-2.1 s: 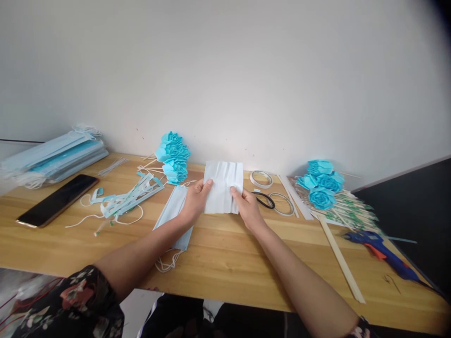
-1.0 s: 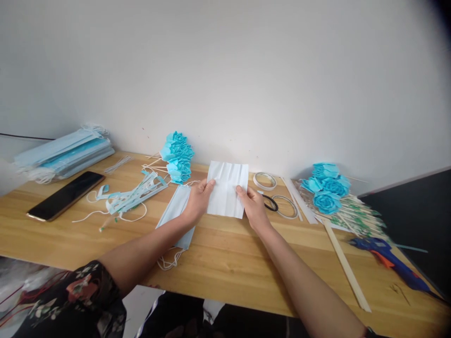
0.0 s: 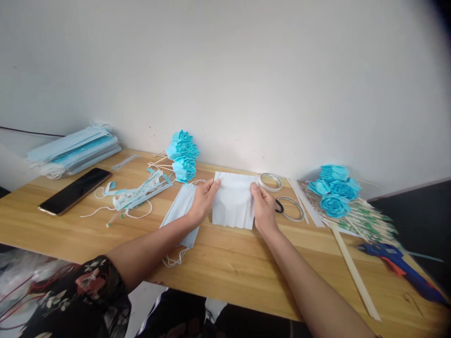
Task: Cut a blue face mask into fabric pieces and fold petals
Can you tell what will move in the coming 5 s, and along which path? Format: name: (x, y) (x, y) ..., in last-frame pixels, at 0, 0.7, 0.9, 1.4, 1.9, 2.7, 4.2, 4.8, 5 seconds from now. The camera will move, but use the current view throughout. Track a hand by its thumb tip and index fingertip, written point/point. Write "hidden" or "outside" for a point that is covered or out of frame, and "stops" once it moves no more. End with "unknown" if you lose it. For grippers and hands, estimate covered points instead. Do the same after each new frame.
left hand: (221, 180)/(221, 191) (226, 182)/(218, 196) (228, 186)/(226, 196) (225, 183)/(222, 195) (225, 181)/(226, 191) (225, 184)/(223, 189) (225, 183)/(221, 194) (233, 191)/(233, 194) (229, 187)/(229, 189)
right hand: (254, 184)/(259, 200) (254, 185)/(255, 199) (253, 185)/(258, 201) (261, 183)/(263, 199) (259, 184)/(262, 200) (256, 185)/(260, 201) (256, 185)/(261, 201) (262, 182)/(261, 195) (263, 181)/(247, 191)

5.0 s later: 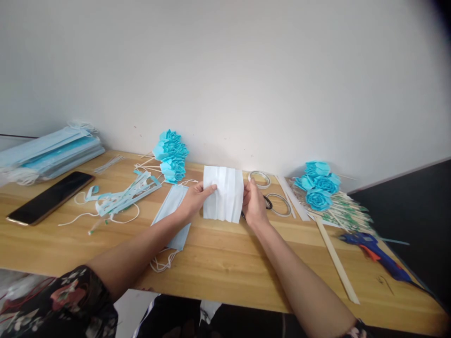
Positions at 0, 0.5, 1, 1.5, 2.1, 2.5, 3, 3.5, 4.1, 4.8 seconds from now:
blue and white mask fabric piece: (223, 193) (219, 189) (222, 188) (216, 186) (216, 184) (219, 188) (222, 190) (220, 188) (222, 184) (221, 184)
left hand: (218, 186)/(218, 189) (211, 180)/(213, 182) (210, 179)/(212, 182) (206, 176)/(208, 181) (206, 176)/(209, 180) (209, 179)/(211, 186) (212, 181)/(211, 192) (210, 180)/(209, 190) (205, 174)/(204, 185) (205, 173)/(202, 185)
right hand: (251, 179)/(236, 189) (237, 184)/(238, 197) (241, 183)/(238, 192) (233, 188)/(234, 201) (232, 188)/(238, 202) (233, 189)/(232, 203) (234, 192)/(234, 205) (234, 191)/(235, 206) (233, 190)/(241, 204) (232, 191)/(243, 205)

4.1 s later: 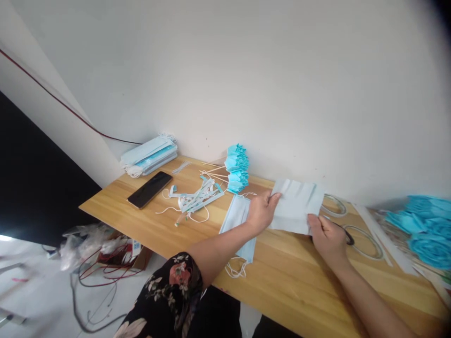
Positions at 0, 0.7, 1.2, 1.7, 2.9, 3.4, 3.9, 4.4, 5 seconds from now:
blue and white mask fabric piece: (296, 207) (296, 207) (300, 215) (301, 218) (293, 221) (292, 223) (286, 217) (299, 215) (293, 207)
left hand: (278, 193)/(274, 203) (278, 192)/(272, 203) (287, 202)/(284, 210) (286, 201)/(279, 211) (284, 199)/(274, 212) (282, 196)/(275, 207) (276, 190)/(269, 202) (287, 196)/(283, 205) (285, 200)/(279, 202)
right hand: (309, 216)/(318, 233) (310, 217)/(321, 234) (302, 214)/(298, 211) (317, 210)/(312, 216) (322, 213)/(321, 229) (323, 212)/(323, 228) (308, 215)/(316, 232) (317, 212)/(319, 228) (314, 212)/(312, 223)

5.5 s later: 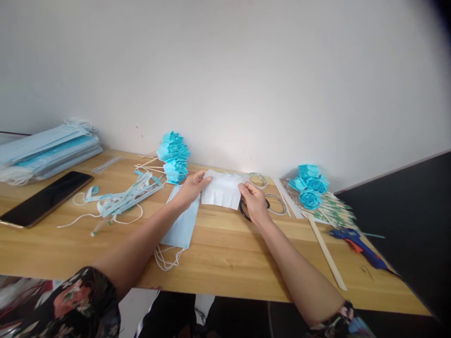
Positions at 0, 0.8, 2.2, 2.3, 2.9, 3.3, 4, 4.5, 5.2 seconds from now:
blue and white mask fabric piece: (222, 190) (221, 190) (217, 195) (219, 195) (229, 196) (223, 201) (224, 207) (233, 197) (234, 197)
right hand: (239, 184)/(239, 190) (237, 187)/(236, 182) (234, 191)/(233, 177) (236, 191)/(233, 176) (233, 191)/(233, 195) (229, 195)/(231, 178) (231, 192)/(231, 193) (249, 182)/(247, 187) (253, 182)/(249, 187)

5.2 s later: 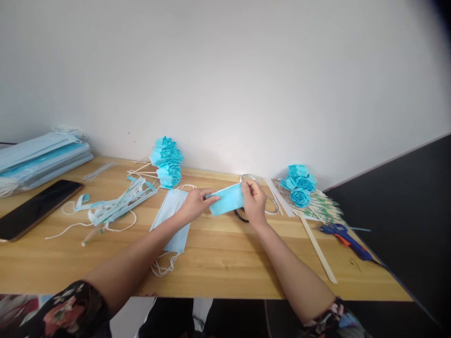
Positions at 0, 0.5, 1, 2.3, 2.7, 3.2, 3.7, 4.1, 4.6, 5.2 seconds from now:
blue and white mask fabric piece: (227, 199) (228, 204) (218, 215) (214, 192) (220, 202) (221, 210) (208, 185) (211, 186) (210, 190) (213, 192)
left hand: (220, 197)/(215, 203) (223, 204)/(222, 205) (226, 204)/(231, 192) (210, 182)/(210, 185) (217, 196)/(219, 197) (225, 206)/(229, 203) (209, 181)/(210, 179) (211, 182)/(212, 181) (213, 185)/(212, 185) (215, 189)/(217, 188)
right hand: (244, 183)/(241, 189) (240, 185)/(237, 188) (224, 197)/(219, 200) (211, 206)/(212, 190) (222, 195)/(223, 194) (225, 196)/(225, 201) (215, 202)/(218, 181) (217, 200)/(217, 203) (211, 207)/(215, 212) (218, 197)/(220, 198)

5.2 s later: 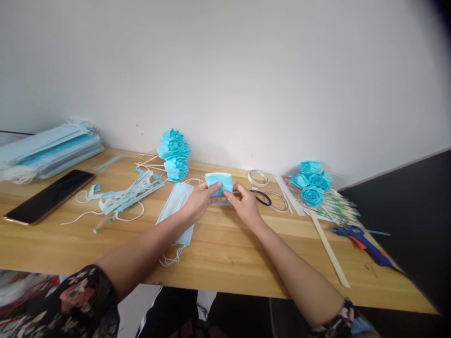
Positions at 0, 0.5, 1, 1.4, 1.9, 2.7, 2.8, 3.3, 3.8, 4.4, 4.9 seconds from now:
blue and white mask fabric piece: (220, 187) (219, 188) (229, 196) (229, 197) (231, 201) (227, 194) (228, 194) (222, 189) (223, 189) (217, 180) (215, 181)
left hand: (223, 184)/(225, 183) (223, 184)/(225, 183) (234, 196)/(233, 199) (234, 194)/(233, 200) (233, 200)/(228, 208) (230, 190)/(233, 189) (230, 190)/(233, 189) (223, 183)/(227, 183) (225, 185)/(228, 183) (218, 176)/(218, 176) (216, 177)/(216, 177)
right hand: (225, 192)/(227, 193) (233, 187)/(231, 190) (234, 189)/(233, 193) (235, 187)/(234, 193) (232, 190)/(229, 195) (239, 185)/(240, 193) (242, 183)/(240, 191) (226, 192)/(228, 189) (234, 187)/(231, 191) (224, 197)/(222, 189) (221, 198)/(219, 192)

